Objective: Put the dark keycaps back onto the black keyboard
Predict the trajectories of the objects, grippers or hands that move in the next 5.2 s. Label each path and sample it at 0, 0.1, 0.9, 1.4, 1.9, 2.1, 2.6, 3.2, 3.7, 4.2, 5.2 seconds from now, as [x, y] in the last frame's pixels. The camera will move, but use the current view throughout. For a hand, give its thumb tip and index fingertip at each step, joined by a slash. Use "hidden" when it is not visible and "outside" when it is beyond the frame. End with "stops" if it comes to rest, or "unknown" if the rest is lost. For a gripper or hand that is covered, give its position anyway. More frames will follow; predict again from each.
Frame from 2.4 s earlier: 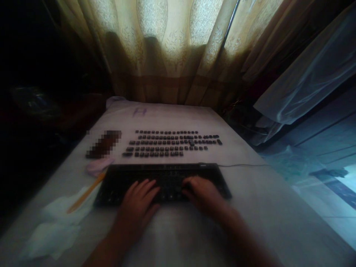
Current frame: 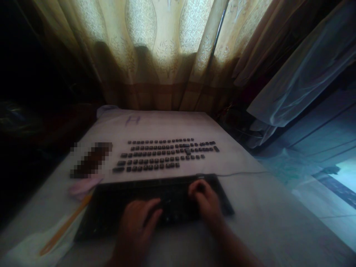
wire keycap puller with black handle: [200, 187] [187, 187] hidden hidden hidden hidden hidden [212, 182] [206, 189] [203, 194] [202, 194]
left hand: [159, 211]/[159, 202] [158, 212]/[158, 203] [150, 212]/[152, 198] [150, 214]/[152, 202] [149, 213]/[154, 201] [152, 213]/[157, 202] [163, 223]/[164, 208] stops
right hand: [193, 192]/[189, 195] [187, 198]/[183, 199] [195, 164]/[193, 160] [190, 165]/[189, 161] [190, 165]/[189, 161] [195, 157]/[193, 157] [222, 168]/[215, 178] [205, 191]/[203, 192] [202, 198]/[200, 202] [199, 202]/[198, 205] [197, 201]/[198, 205]

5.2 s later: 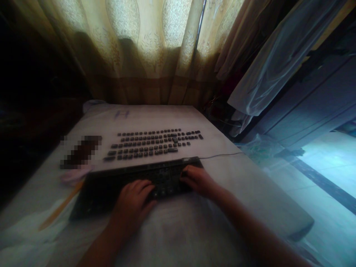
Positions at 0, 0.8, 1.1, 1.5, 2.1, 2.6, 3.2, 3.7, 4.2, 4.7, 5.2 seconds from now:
wire keycap puller with black handle: [185, 173] [196, 170] [191, 170] [177, 174] hidden hidden hidden hidden hidden [207, 154] [203, 157]
small dark keycap: hidden [183, 178] [177, 180] [161, 182] [157, 181] [156, 185] [183, 148] [180, 149] stops
left hand: [152, 199]/[153, 187] [152, 198]/[153, 188] [155, 199]/[155, 185] [160, 187]/[162, 183] [157, 187]/[158, 185] [157, 188]/[160, 183] [151, 192]/[156, 184] [151, 191]/[156, 183] [153, 193]/[157, 184] [160, 199]/[162, 186] [161, 199]/[162, 179]
right hand: [181, 178]/[182, 181] [188, 174]/[186, 176] [183, 174]/[181, 178] [167, 179]/[164, 182] [171, 180]/[166, 182] [161, 188]/[154, 184] [185, 149]/[183, 147] [181, 152]/[179, 149] [195, 156]/[194, 154] [199, 157]/[195, 165] [195, 162]/[194, 167]

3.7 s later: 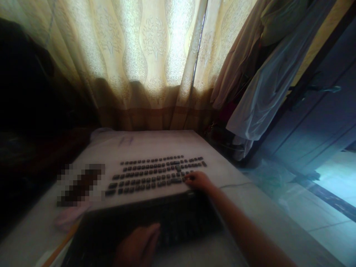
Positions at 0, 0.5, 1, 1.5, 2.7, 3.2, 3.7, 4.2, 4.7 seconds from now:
wire keycap puller with black handle: hidden hidden [214, 187] [210, 192] [206, 206] [204, 207] [210, 197] [188, 219] [188, 222]
small dark keycap: hidden hidden hidden hidden hidden hidden [203, 215] [173, 240] [173, 233]
left hand: [155, 239]/[160, 228] [158, 241]/[161, 228] [164, 250]/[167, 230] [166, 250]/[168, 222] [164, 249]/[166, 224] [167, 248]/[171, 227] [167, 246]/[171, 227] [174, 246]/[172, 237] [169, 245]/[171, 236]
right hand: [186, 182]/[184, 179] [201, 189]/[200, 187] [206, 191]/[203, 201] [202, 198]/[202, 204] [203, 215]/[200, 218] [199, 213]/[200, 219] [206, 201]/[204, 211] [181, 226]/[177, 236] [184, 223]/[180, 222]

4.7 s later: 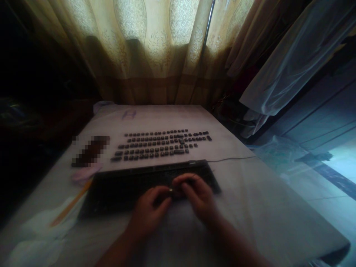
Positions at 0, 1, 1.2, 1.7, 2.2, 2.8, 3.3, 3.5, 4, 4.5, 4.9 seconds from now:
wire keycap puller with black handle: [186, 183] hidden hidden hidden hidden [219, 157] [213, 169] [208, 171] [211, 175] [222, 172] [211, 176]
small dark keycap: [171, 191] [195, 154] [193, 152] [191, 151] stops
small dark keycap: hidden hidden hidden hidden hidden hidden hidden hidden hidden [206, 180] [190, 186]
left hand: [168, 200]/[170, 194] [158, 193]/[160, 186] [158, 195]/[161, 187] [160, 197]/[164, 189] [160, 198]/[164, 190] [161, 200]/[165, 192] [163, 200]/[166, 192] [163, 200]/[166, 193] [168, 203]/[176, 193] [164, 202]/[175, 193] [176, 206]/[177, 190]
right hand: [182, 184]/[178, 183] [196, 157]/[192, 153] [196, 153]/[194, 150] [193, 152]/[191, 149] [199, 150]/[199, 148] [215, 158]/[209, 161] [209, 175]/[205, 175] [205, 179]/[201, 180] [205, 180]/[203, 180] [213, 173]/[212, 173] [200, 181]/[198, 180]

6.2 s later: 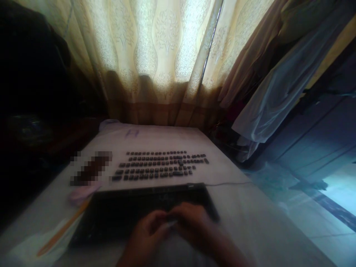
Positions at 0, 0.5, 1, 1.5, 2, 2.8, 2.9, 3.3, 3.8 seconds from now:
wire keycap puller with black handle: hidden hidden hidden hidden [221, 186] [216, 199] [216, 201] [217, 198] [215, 192]
small dark keycap: [169, 220] [196, 170] stops
left hand: [170, 226]/[169, 219] [161, 222]/[163, 212] unknown
right hand: [176, 221]/[169, 217] [198, 172]/[196, 171] [197, 172]/[193, 170] [221, 168]/[212, 177] [214, 185]/[214, 189] [212, 205]/[209, 205] [211, 206]/[208, 206] [209, 201]/[209, 205] [203, 195]/[205, 197]

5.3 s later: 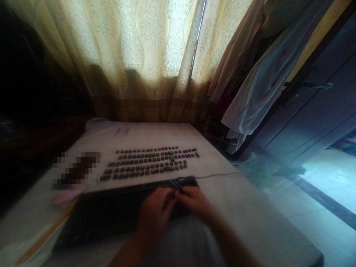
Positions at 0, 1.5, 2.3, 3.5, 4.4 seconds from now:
wire keycap puller with black handle: [180, 189] hidden [212, 167] [211, 194] [208, 197]
small dark keycap: [175, 194] [190, 165] stops
left hand: [173, 199]/[175, 194] [160, 211]/[165, 205] [163, 213]/[168, 207] [168, 218]/[170, 209] [175, 217]/[179, 201]
right hand: [174, 194]/[172, 202] [191, 166]/[189, 164] [208, 164]/[200, 173] [205, 196]/[204, 199] [202, 199]/[200, 200]

